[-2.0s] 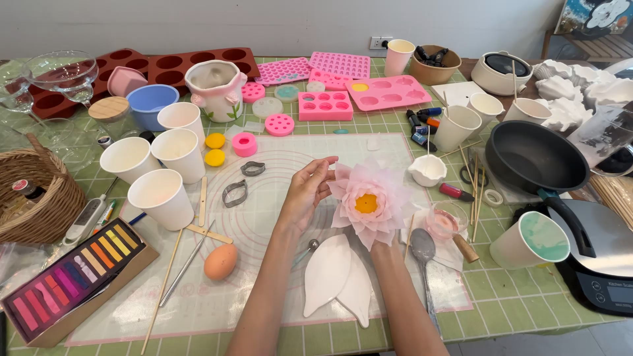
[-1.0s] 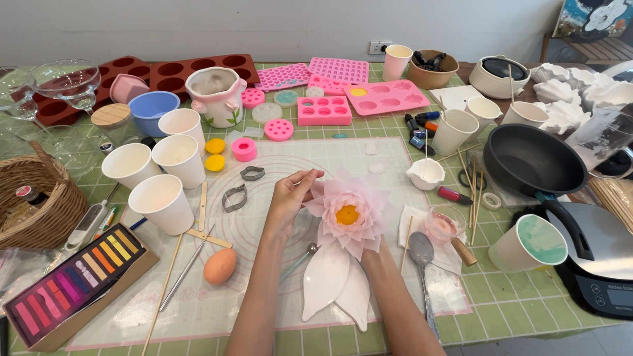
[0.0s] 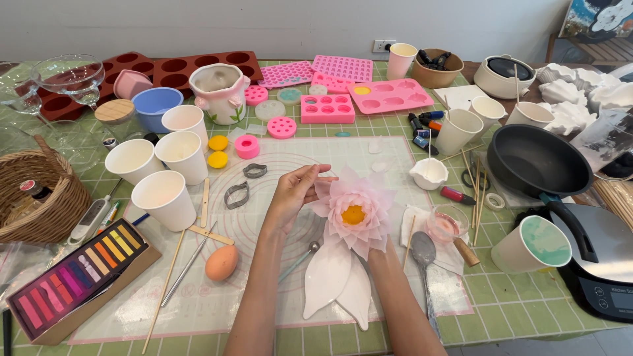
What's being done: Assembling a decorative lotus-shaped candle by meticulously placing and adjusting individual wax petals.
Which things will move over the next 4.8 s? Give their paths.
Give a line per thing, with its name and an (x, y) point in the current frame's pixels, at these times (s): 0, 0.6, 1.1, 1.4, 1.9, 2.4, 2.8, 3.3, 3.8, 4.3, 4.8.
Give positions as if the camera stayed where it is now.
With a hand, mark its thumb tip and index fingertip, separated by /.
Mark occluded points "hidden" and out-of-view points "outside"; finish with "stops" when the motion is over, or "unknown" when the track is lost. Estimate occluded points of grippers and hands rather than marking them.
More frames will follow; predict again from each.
pink wax lotus flower: (353, 214) (351, 214) (350, 215) (352, 215) (349, 214) (346, 216) (347, 216) (368, 201) (382, 198) (379, 204) (376, 206)
left hand: (313, 167)/(329, 169) (315, 167)/(331, 168) (320, 154)/(335, 160) (349, 146)/(363, 164) (365, 147)/(375, 160) (388, 150)/(388, 165) (421, 180)/(398, 195) (339, 133)/(339, 120) (326, 174)/(346, 171) (325, 171)/(349, 165) (324, 171)/(348, 165)
right hand: (371, 195)/(345, 196) (368, 195)/(345, 196) (368, 195)/(347, 192) (367, 194)/(344, 190) (368, 192)/(343, 191) (360, 193)/(336, 202) (362, 196)/(340, 194) (389, 194)/(377, 183) (400, 196)/(389, 181) (390, 194)/(378, 180) (389, 193)/(374, 181)

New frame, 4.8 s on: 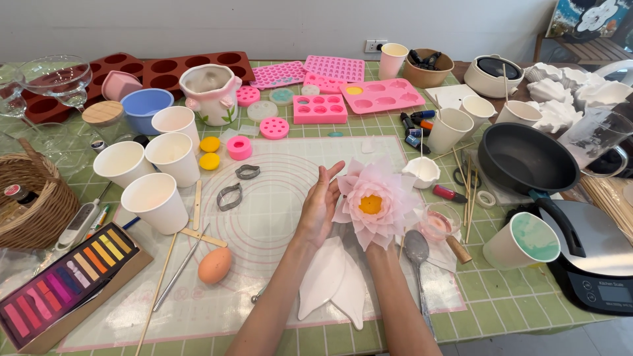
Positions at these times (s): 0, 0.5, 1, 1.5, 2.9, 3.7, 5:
pink wax lotus flower: (372, 204) (372, 196) (372, 197) (355, 193) (362, 200) stops
left hand: (320, 169)/(344, 163) (330, 180)/(352, 182) (328, 181)/(352, 182) (332, 193)/(336, 175) (317, 166)/(323, 163) (386, 154)/(389, 155) (378, 124)/(380, 127)
right hand: (385, 191)/(370, 179) (393, 197)/(379, 181) (389, 193)/(375, 183) (379, 185)/(359, 174) (358, 196)/(354, 178) (371, 194)/(354, 184) (374, 189)/(360, 178)

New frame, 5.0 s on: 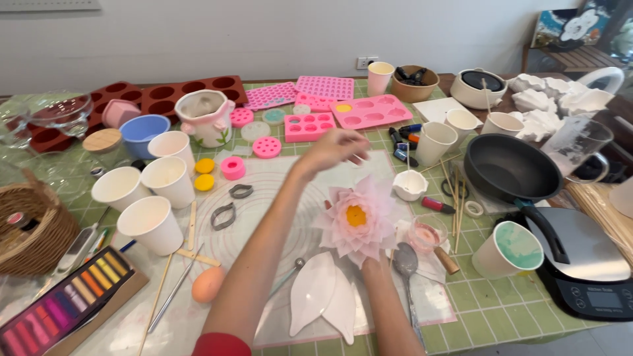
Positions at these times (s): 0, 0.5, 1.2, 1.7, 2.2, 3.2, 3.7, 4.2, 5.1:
pink wax lotus flower: (357, 218) (341, 231) (353, 211) (342, 212) (349, 212) (352, 212) (349, 207) (350, 209) (368, 220)
pale pink wax petal: hidden (352, 174) (353, 123) (444, 190) (391, 173) (391, 172) (440, 189) (439, 178) (437, 158)
left hand: (366, 144)/(369, 146) (356, 170)/(354, 167) (349, 113)/(349, 112) (442, 179)/(442, 174) (392, 163)/(391, 163) (391, 162)/(389, 162) (436, 183)/(440, 183) (429, 222)/(433, 220) (430, 147)/(430, 140)
right hand: (368, 207)/(353, 196) (377, 200)/(364, 189) (369, 206)/(356, 195) (360, 207)/(349, 198) (364, 207)/(353, 197) (368, 208)/(352, 197) (368, 206)/(352, 198) (361, 216)/(352, 200) (368, 201)/(355, 181)

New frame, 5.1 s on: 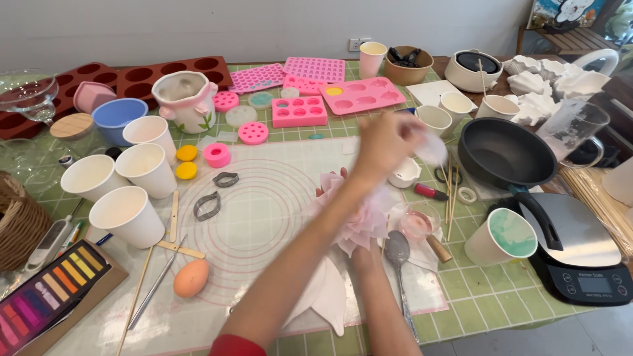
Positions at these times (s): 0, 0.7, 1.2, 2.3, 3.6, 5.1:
pink wax lotus flower: (358, 213) (359, 204) (359, 205) (359, 204) (353, 207) (340, 213)
pale pink wax petal: (430, 148) (350, 169) (353, 171) (351, 173) hidden hidden
left hand: (424, 136)/(424, 129) (343, 154)/(347, 156) (345, 160)/(348, 163) (349, 166)/(352, 167) (380, 144)/(380, 162) (287, 162)/(333, 161)
right hand: (359, 193)/(345, 172) (375, 200)/(357, 190) (370, 201)/(356, 191) (362, 202)/(355, 189) (367, 197)/(354, 185) (350, 195)/(336, 184)

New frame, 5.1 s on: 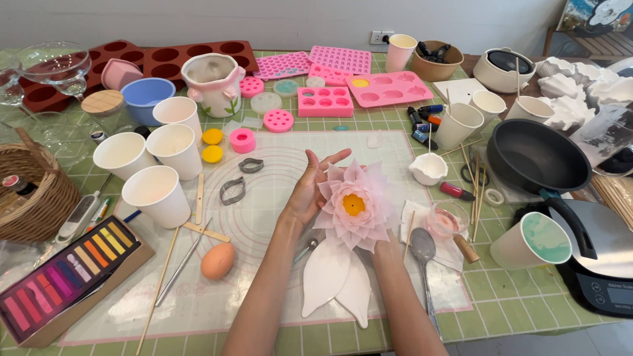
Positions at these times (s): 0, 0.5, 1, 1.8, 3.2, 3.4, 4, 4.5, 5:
pink wax lotus flower: (355, 205) (356, 206) (354, 206) (356, 207) (354, 210) (356, 210) (354, 210) (354, 205) (350, 186)
left hand: (307, 150)/(352, 152) (306, 152)/(351, 153) (305, 153)/(350, 151) (321, 157)/(354, 159) (310, 154)/(348, 155) (305, 154)/(351, 155) (306, 156)/(348, 155) (302, 155)/(340, 153) (301, 158)/(328, 156)
right hand: (365, 187)/(351, 175) (364, 184)/(348, 177) (363, 185)/(347, 179) (362, 183)/(346, 177) (361, 188)/(347, 186) (360, 188)/(346, 186) (359, 189)/(344, 187) (364, 189)/(346, 188) (375, 179)/(353, 167)

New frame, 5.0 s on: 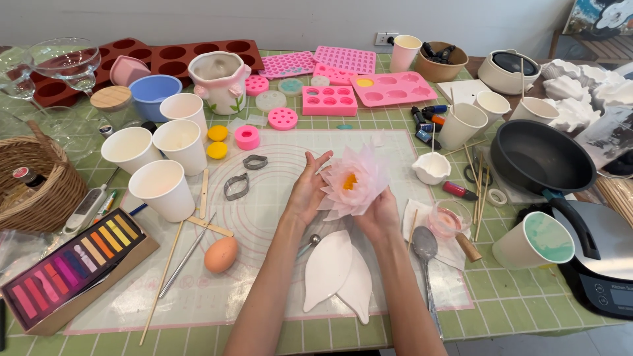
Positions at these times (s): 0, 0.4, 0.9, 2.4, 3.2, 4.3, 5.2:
pink wax lotus flower: (354, 182) (351, 178) (371, 181) (356, 205) (364, 197) (370, 200) (370, 199)
left hand: (307, 153)/(332, 153) (312, 156)/(330, 156) (306, 152)/(331, 151) (293, 146)/(342, 144) (300, 147)/(345, 144) stops
right hand: (378, 175)/(357, 163) (377, 173)/(358, 161) (387, 172)/(360, 161) (375, 178)/(353, 170) (380, 175)/(359, 159) (409, 207)/(386, 194) (432, 221)/(406, 208)

